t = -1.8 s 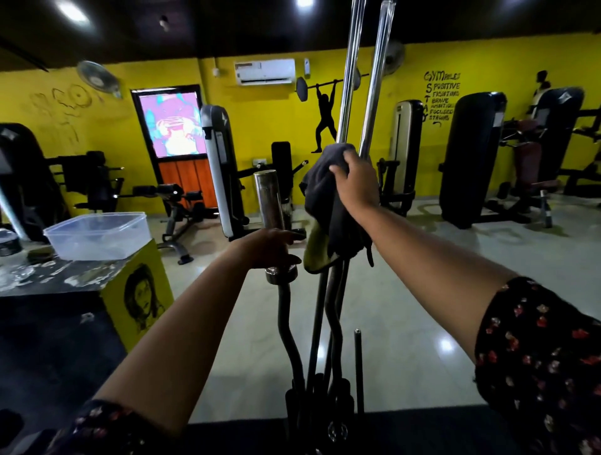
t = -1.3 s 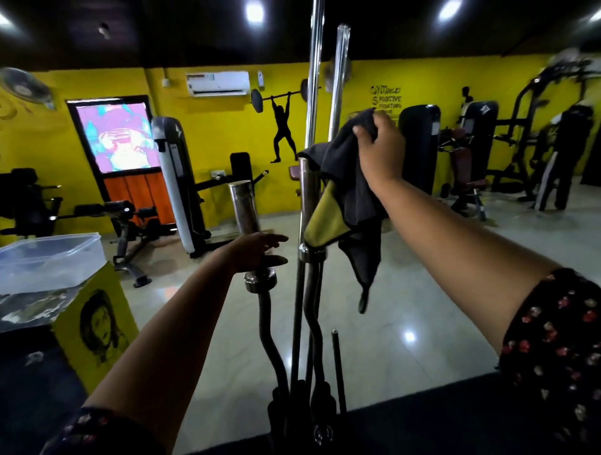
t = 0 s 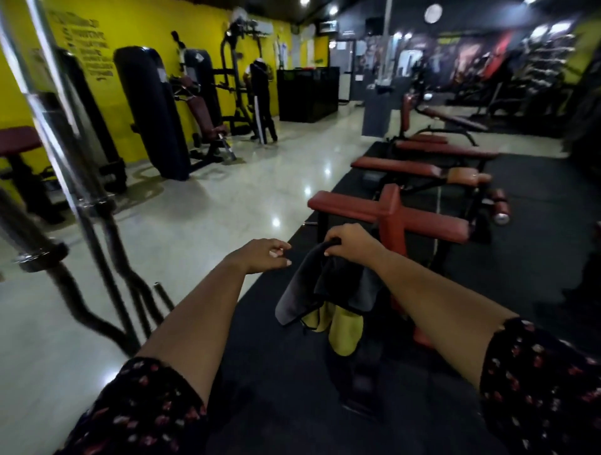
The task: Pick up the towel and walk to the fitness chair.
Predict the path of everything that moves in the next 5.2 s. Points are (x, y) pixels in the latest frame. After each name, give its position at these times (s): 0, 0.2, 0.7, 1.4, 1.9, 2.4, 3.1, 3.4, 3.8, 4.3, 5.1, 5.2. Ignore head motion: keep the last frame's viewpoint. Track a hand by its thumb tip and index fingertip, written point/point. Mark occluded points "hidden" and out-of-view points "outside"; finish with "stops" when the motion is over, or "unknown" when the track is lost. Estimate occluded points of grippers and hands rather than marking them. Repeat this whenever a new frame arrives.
grey and yellow towel: (332, 289) (395, 289) (560, 307) (568, 270) (597, 254) (585, 239) (582, 257) (599, 240) (598, 243) (574, 235) (570, 202) (574, 202)
left hand: (290, 264)/(290, 248) (360, 258)/(359, 240) (514, 270)/(510, 251) (523, 258)/(523, 261) (517, 233)/(525, 238) (535, 248)/(536, 262) (521, 214)/(503, 225) (557, 185)/(558, 186) (561, 179)/(557, 183) (509, 200)/(495, 202) (494, 191)/(483, 184) (494, 186)/(486, 182)
right hand: (327, 255)/(327, 246) (394, 256)/(393, 249) (546, 268)/(537, 261) (571, 241)/(567, 237) (580, 231)/(576, 230) outside outside outside outside outside outside outside

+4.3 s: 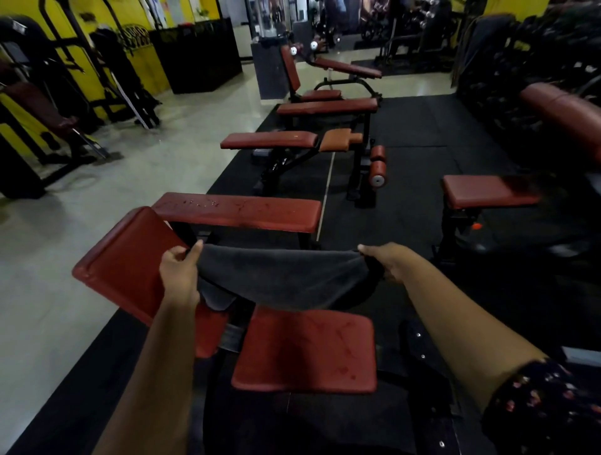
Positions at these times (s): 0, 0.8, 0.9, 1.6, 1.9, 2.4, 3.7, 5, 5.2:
grey and yellow towel: (286, 277) (264, 236) (262, 238) (277, 261) (271, 256) (285, 256) (270, 266) (302, 232) (304, 230)
left hand: (200, 241)/(189, 244) (162, 237)/(154, 226) (156, 232)/(153, 224) (250, 217)/(236, 208) (256, 200)/(250, 193) (265, 208)/(263, 184) (236, 210)/(235, 181) (252, 211)/(270, 216) (266, 221)/(275, 217)
right hand: (355, 244)/(360, 257) (354, 189)/(352, 167) (352, 182)/(349, 170) (301, 211)/(306, 208) (282, 219)/(268, 207) (293, 224)/(290, 210) (334, 271)/(316, 265) (327, 197)/(326, 198) (328, 200)/(326, 203)

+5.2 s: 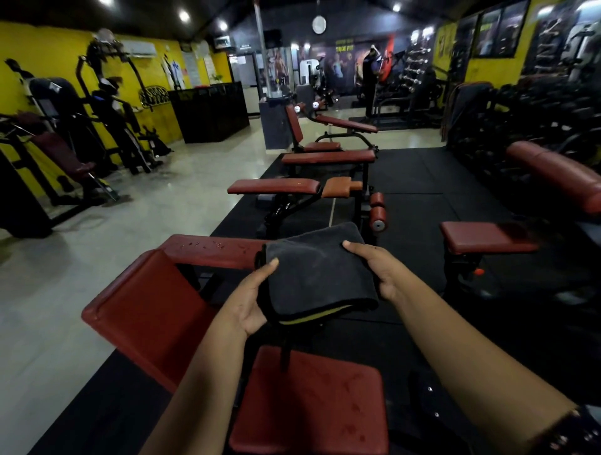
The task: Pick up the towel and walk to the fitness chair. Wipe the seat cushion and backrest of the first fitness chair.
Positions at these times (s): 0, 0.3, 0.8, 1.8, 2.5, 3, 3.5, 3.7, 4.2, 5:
grey and yellow towel: (316, 275) (315, 279) (301, 272) (291, 273) (311, 291) (286, 299) (252, 297) (264, 310) (331, 365) outside
left hand: (281, 265)/(288, 262) (293, 283)/(266, 242) (288, 247)/(299, 246) (266, 247)/(281, 257) (296, 257)/(309, 268) (271, 272)/(282, 276) (206, 271)/(250, 273) (216, 276)/(262, 279) (277, 340)/(284, 332) (299, 403)/(306, 381)
right hand: (339, 247)/(337, 249) (329, 265)/(350, 224) (292, 281)/(294, 240) (328, 306)/(308, 331) (318, 273)/(325, 234) (259, 320)/(279, 265) (223, 292)/(267, 258) (248, 293)/(287, 270) (320, 368)/(334, 342) outside/(363, 436)

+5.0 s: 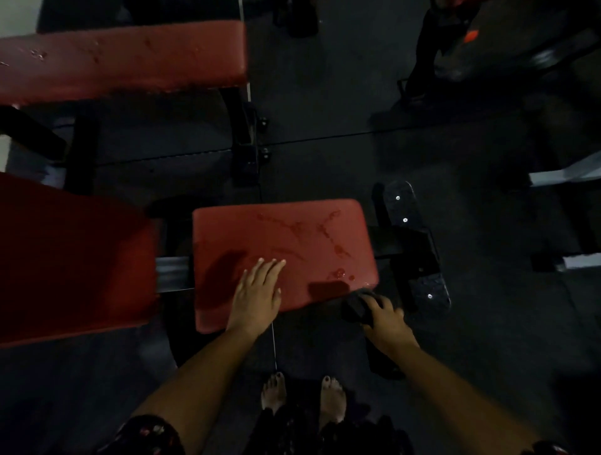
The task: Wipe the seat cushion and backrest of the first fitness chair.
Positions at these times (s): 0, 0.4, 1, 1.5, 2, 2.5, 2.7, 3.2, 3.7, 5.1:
grey and yellow towel: (371, 324) (364, 262) (360, 244) (345, 236) (348, 266) (339, 204) (338, 223) (336, 301) (311, 211) (296, 294)
left hand: (276, 283)/(278, 253) (308, 272)/(308, 252) (317, 269)/(315, 251) (316, 270)/(314, 251) (316, 269)/(313, 250) (314, 271)/(314, 251) (311, 273)/(310, 249) (239, 285)/(226, 267) (228, 290)/(216, 272) (229, 292)/(218, 272)
right hand: (364, 321)/(363, 288) (350, 274)/(352, 242) (349, 245)/(351, 219) (339, 249)/(333, 223) (345, 278)/(341, 250) (332, 206)/(327, 186) (336, 228)/(325, 208) (331, 313)/(326, 283) (306, 208)/(301, 187) (295, 322)/(278, 291)

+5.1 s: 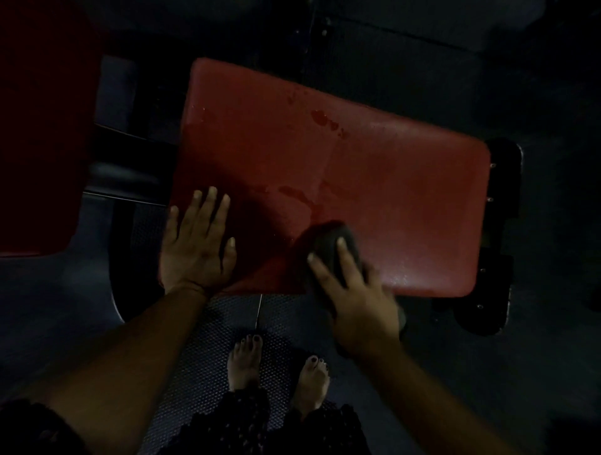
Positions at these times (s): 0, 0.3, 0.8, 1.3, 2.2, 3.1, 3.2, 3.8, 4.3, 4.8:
grey and yellow towel: (343, 272) (318, 255) (322, 118) (297, 277) (299, 99) (262, 100) (257, 88) (212, 79) (272, 106) (260, 200)
left hand: (229, 233)/(218, 192) (228, 234)/(218, 193) (229, 235)/(218, 194) (228, 234)/(220, 195) (197, 221)/(180, 183) (202, 223)/(182, 184) (203, 225)/(180, 183) (204, 228)/(172, 182) (207, 230)/(182, 183) (183, 162)/(188, 142)
right hand: (326, 313)/(316, 258) (314, 269)/(287, 230) (318, 129)/(301, 84) (291, 298)/(271, 271) (297, 103)/(280, 59) (261, 112)/(231, 74) (251, 93)/(223, 56) (207, 89)/(174, 58) (266, 127)/(253, 76) (245, 216)/(233, 192)

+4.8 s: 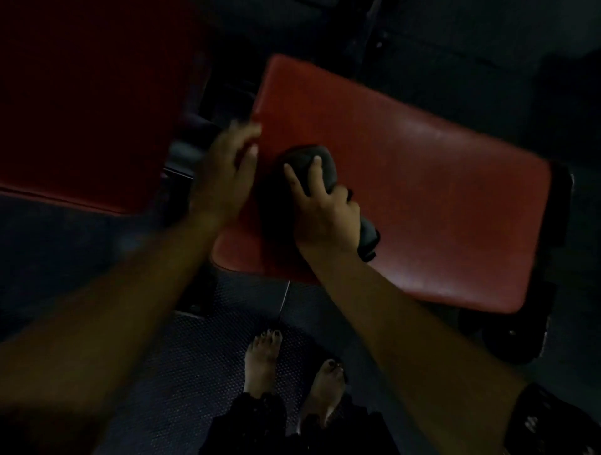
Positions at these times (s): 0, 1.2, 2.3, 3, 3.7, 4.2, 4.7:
grey and yellow towel: (317, 192) (381, 97) (454, 120) (475, 129) (535, 177) (534, 233) (545, 215)
left hand: (254, 145)/(258, 128) (356, 148)/(355, 109) (352, 148)/(354, 109) (352, 146)/(353, 107) (355, 145)/(351, 107) stops
right hand: (302, 205)/(290, 181) (375, 84)/(367, 58) (435, 106)/(427, 87) (466, 118)/(457, 95) (543, 150)/(550, 125) (547, 218)/(570, 196) (548, 210)/(567, 188)

